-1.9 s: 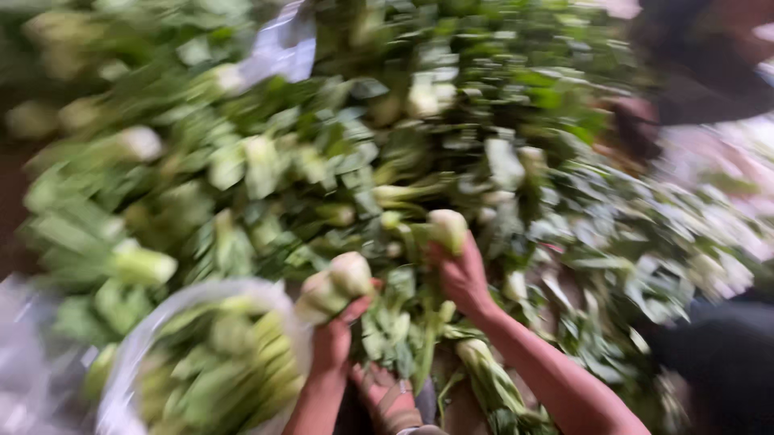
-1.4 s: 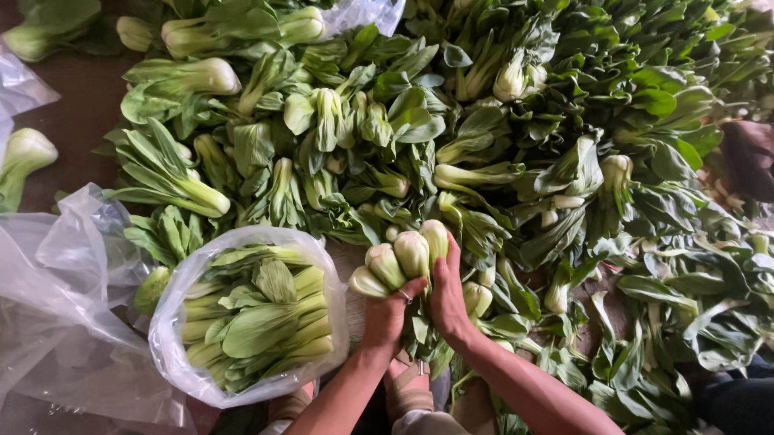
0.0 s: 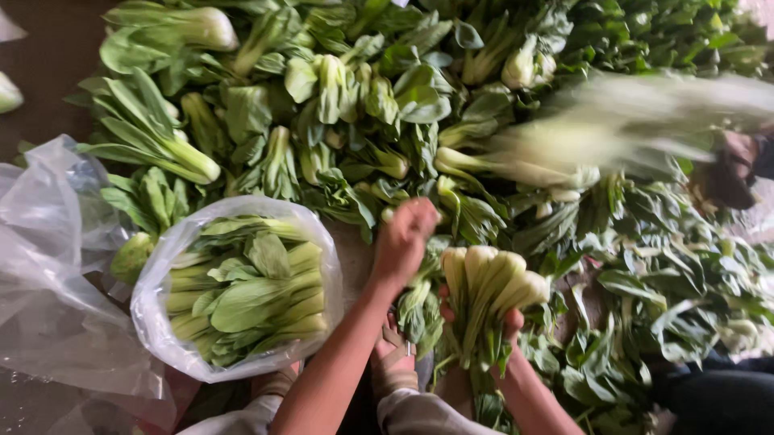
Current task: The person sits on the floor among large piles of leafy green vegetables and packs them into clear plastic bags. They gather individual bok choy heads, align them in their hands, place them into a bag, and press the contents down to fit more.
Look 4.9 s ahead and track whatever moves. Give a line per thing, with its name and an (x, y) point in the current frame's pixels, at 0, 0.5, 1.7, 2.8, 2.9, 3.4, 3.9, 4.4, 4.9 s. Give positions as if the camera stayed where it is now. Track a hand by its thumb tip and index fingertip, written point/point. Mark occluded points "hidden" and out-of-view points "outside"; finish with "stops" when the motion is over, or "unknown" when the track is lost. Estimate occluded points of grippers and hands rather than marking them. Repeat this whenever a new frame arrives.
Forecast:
bunch of bok choy: (486, 294) (520, 275) (483, 226) (414, 245) (415, 244) (434, 255) (470, 260) (291, 303) (239, 283)
clear plastic bag of bok choy: (237, 288) (237, 288) (237, 288) (237, 288) (237, 288) (237, 288) (237, 288) (255, 255) (256, 273)
single bok choy head: hidden (398, 169) (405, 263) (371, 263) (381, 261) (434, 278) hidden hidden hidden
left hand: (429, 216)/(431, 232) (380, 163)/(386, 156) (426, 282)/(415, 232) (386, 264)/(403, 248) (395, 262)/(408, 247) (452, 302)/(427, 234) (273, 211)/(264, 213) (225, 195)/(215, 202) (192, 268)/(184, 262)
right hand: (461, 324)/(472, 268) (487, 283)/(501, 236) (441, 250)/(526, 215) (395, 312)/(483, 229) (399, 302)/(476, 225) (432, 298)/(447, 238) (450, 297)/(455, 230) (349, 302)/(250, 238) (291, 297)/(213, 213)

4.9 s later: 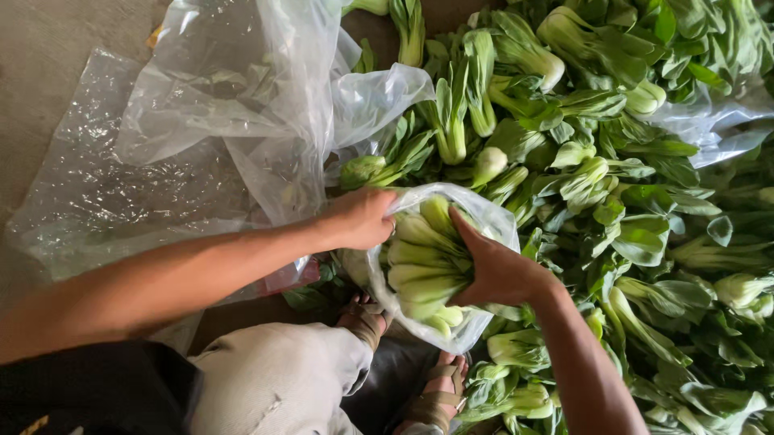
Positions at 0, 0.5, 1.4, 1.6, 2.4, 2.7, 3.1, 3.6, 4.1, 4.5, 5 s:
bunch of bok choy: (426, 263) (410, 241) (413, 237) (417, 231) (420, 240) (420, 232) (417, 233) (411, 231) (419, 231) (423, 230) (413, 229)
clear plastic bag of bok choy: (438, 266) (428, 262) (420, 263) (416, 262) (431, 262) (429, 262) (429, 262) (426, 261) (424, 258) (431, 262) (421, 254)
left hand: (394, 219)/(389, 208) (363, 258)/(354, 273) (423, 195)/(406, 192) (420, 185)/(414, 185) (423, 197)/(425, 164) (385, 223)/(386, 190) (380, 220)/(392, 191) (387, 204)/(379, 199) (386, 206)/(384, 204) (418, 198)/(412, 173) (411, 191)/(409, 188)
right hand: (453, 308)/(453, 204) (408, 288)/(450, 199) (391, 233)/(429, 198) (406, 227)/(429, 201) (414, 244)/(420, 230) (399, 245)/(409, 219) (410, 243)/(414, 233) (385, 240)/(404, 231) (387, 227)/(402, 220) (412, 223)/(423, 204) (397, 215)/(405, 198)

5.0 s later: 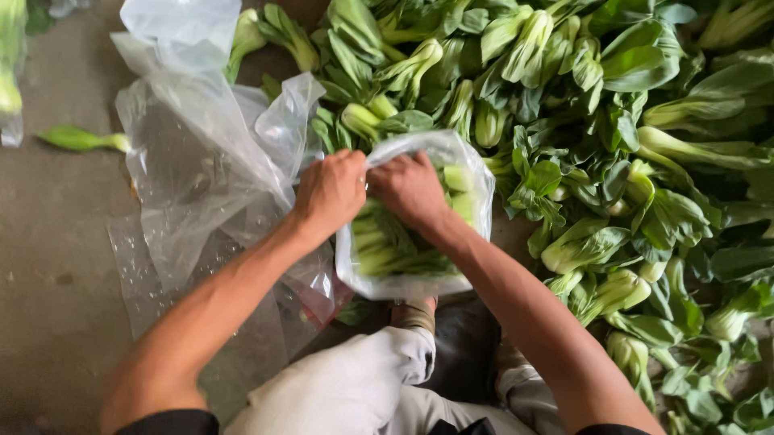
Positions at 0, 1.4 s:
left hand: (362, 172)/(359, 170) (450, 280)/(450, 286)
right hand: (375, 197)/(372, 178) (437, 257)/(404, 241)

